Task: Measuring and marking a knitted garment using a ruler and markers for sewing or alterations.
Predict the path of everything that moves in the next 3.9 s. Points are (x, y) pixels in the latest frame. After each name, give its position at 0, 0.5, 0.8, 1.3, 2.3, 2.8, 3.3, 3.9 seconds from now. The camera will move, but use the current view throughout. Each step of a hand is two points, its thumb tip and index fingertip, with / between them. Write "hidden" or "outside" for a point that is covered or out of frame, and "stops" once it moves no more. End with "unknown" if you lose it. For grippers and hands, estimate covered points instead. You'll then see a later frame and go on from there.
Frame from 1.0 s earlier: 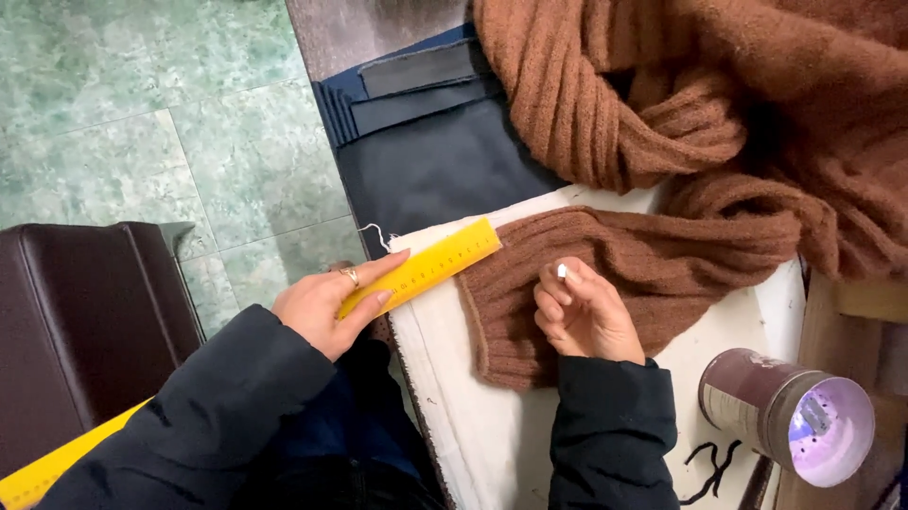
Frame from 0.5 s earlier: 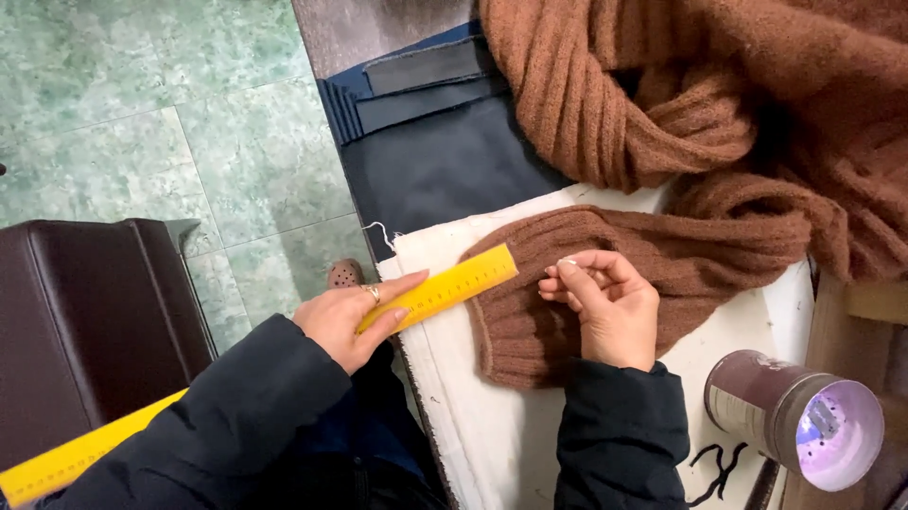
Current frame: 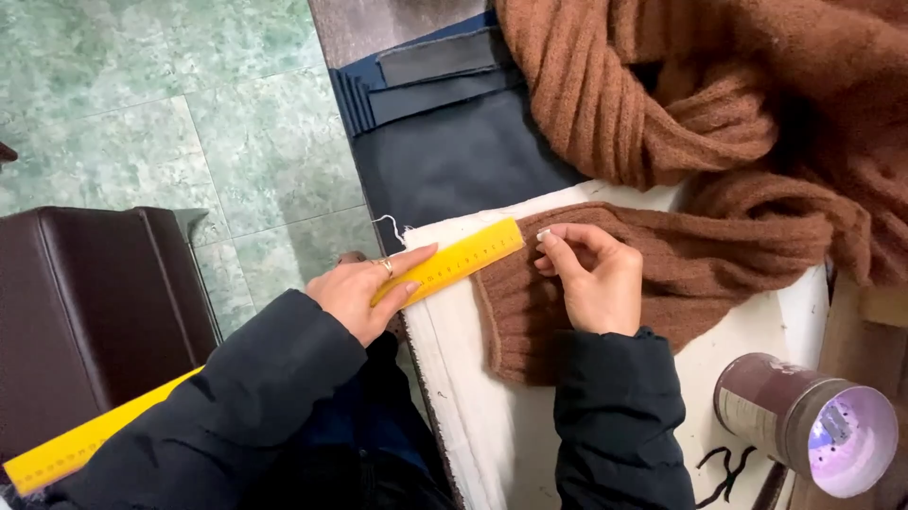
long yellow ruler: (447, 266) (447, 266) (447, 268) (448, 272) (458, 282) stops
small white tailor's chalk: (543, 235) (536, 236) (527, 232) (522, 231) (560, 253) (547, 253) (530, 252) (538, 264)
left hand: (405, 288)/(431, 250) (405, 285)/(427, 248) (408, 289)/(429, 250) (412, 291)/(431, 252) (409, 302)/(435, 267) (406, 299)/(434, 264) (416, 301)/(442, 263) (419, 303)/(443, 263)
right hand: (544, 237)/(544, 230) (540, 236)/(542, 237) (529, 236)/(534, 239) (524, 240)/(532, 244) (568, 257)/(568, 260) (554, 257)/(557, 259) (531, 256)/(540, 263) (538, 269)/(548, 278)

